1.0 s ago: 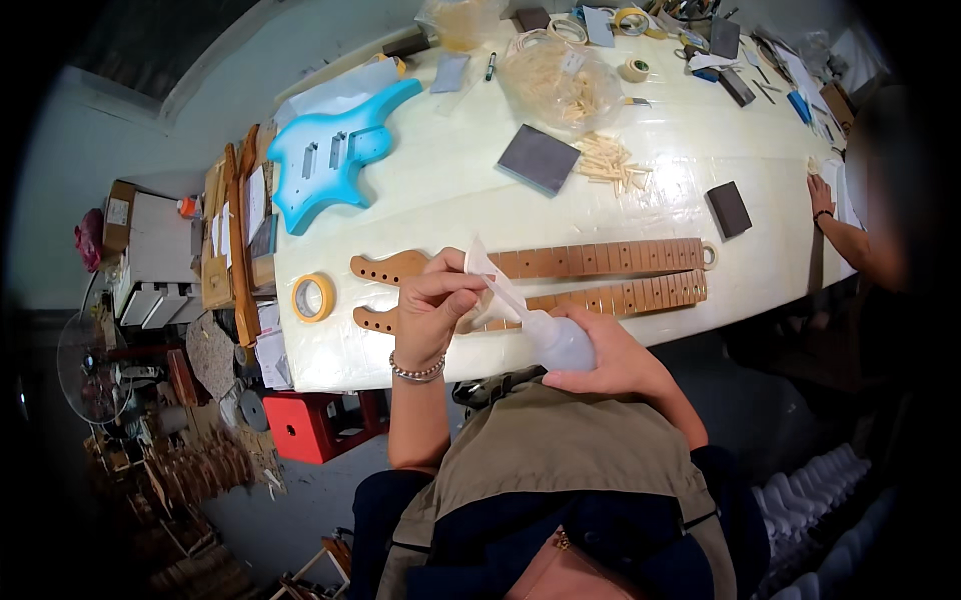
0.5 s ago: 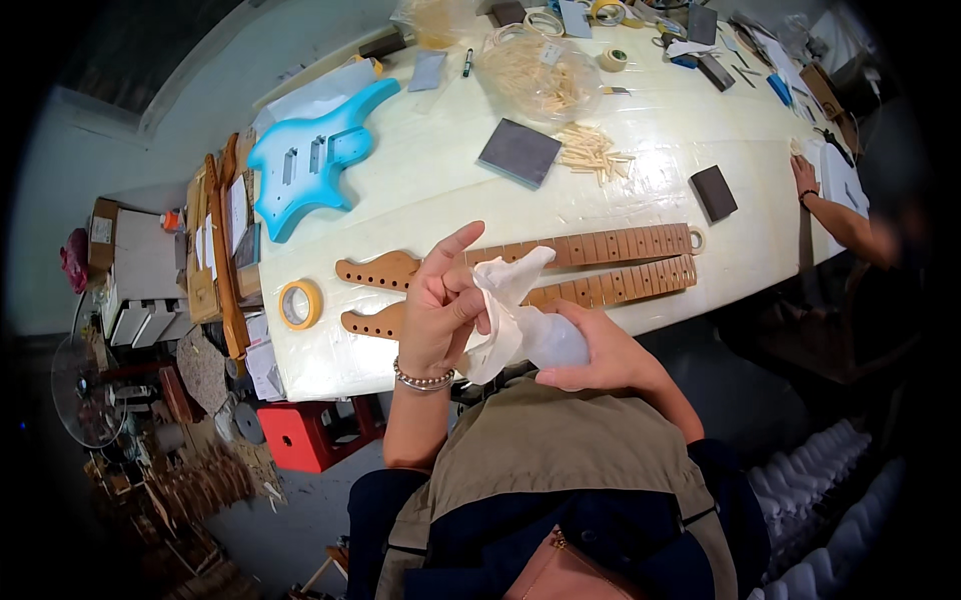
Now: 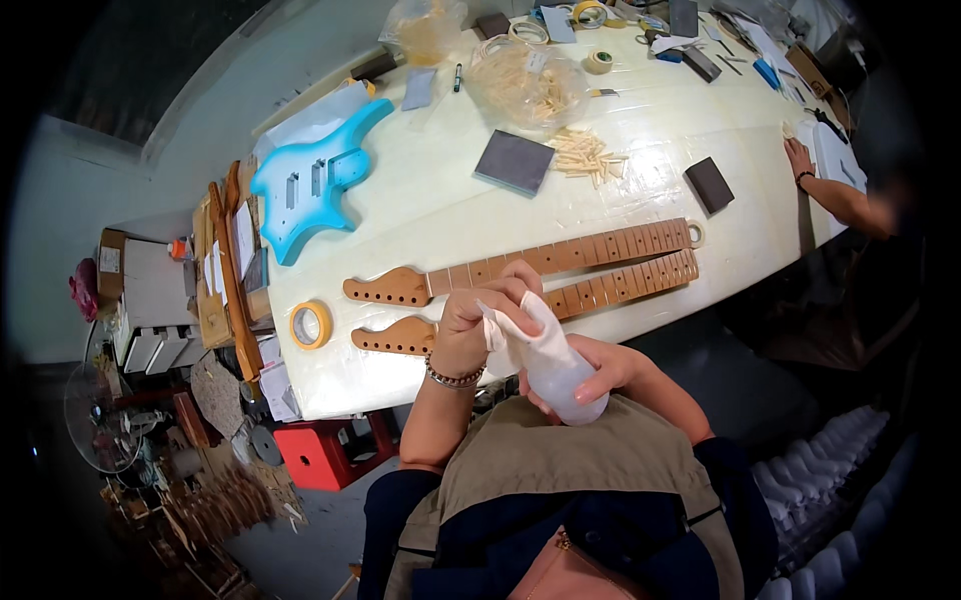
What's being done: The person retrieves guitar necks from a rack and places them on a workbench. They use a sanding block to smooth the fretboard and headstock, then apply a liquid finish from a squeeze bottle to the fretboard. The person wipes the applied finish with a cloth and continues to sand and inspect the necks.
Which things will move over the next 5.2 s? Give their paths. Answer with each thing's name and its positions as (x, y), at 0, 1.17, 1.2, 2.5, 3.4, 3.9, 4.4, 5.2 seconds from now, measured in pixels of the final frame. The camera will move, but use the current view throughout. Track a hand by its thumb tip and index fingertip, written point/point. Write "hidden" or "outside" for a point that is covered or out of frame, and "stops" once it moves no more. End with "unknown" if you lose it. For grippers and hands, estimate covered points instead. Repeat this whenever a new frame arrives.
translucent plastic squeeze bottle: (565, 384) (539, 315) (540, 314) (541, 362) (558, 382) (545, 356) (539, 350) (534, 299)
cream wiping cloth: (522, 336) (490, 294) (494, 292) (489, 310) (489, 324) (489, 313) (480, 308) (500, 267)
left hand: (510, 331)/(529, 328) (464, 283)/(496, 285) (465, 277)/(496, 278) (471, 289)/(492, 288) (494, 327)/(510, 343) (498, 291)/(512, 320) (469, 277)/(488, 299) (492, 237)/(506, 243)
right hand: (579, 404)/(524, 388) (524, 338)/(545, 284) (525, 337)/(546, 282) (531, 392)/(509, 341) (588, 385)/(516, 398) (537, 391)/(517, 343) (529, 388)/(518, 338) (529, 329)/(547, 279)

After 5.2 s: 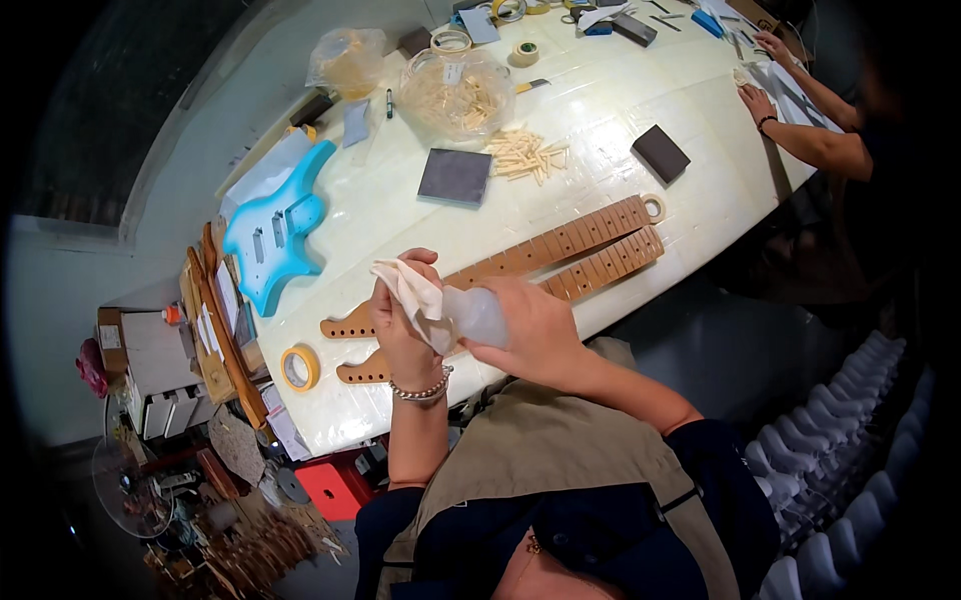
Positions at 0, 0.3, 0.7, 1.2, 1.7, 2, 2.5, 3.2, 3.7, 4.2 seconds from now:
translucent plastic squeeze bottle: (476, 318) (509, 350) (477, 296) (491, 356) (499, 316) (497, 313) (488, 307) (497, 302) (505, 307) (495, 315)
cream wiping cloth: (419, 301) (415, 311) (412, 292) (397, 311) (330, 252) (378, 235) (387, 237) stops
left hand: (408, 274)/(424, 276) (403, 289)/(418, 298) (396, 266)/(414, 263) (383, 282)/(396, 297) (309, 248)/(317, 234) (368, 236)/(359, 225) (499, 319)/(502, 273) (468, 297)/(485, 269) (465, 294)/(476, 278) (510, 338)/(490, 310)
right hand: (476, 348)/(485, 295) (499, 372)/(476, 346) (487, 313)/(491, 265) (505, 347)/(462, 376) (492, 342)/(503, 289) (484, 348)/(495, 303) (491, 318)/(494, 289) (556, 293)/(575, 302) (567, 308)/(581, 312) (536, 241)/(523, 238)

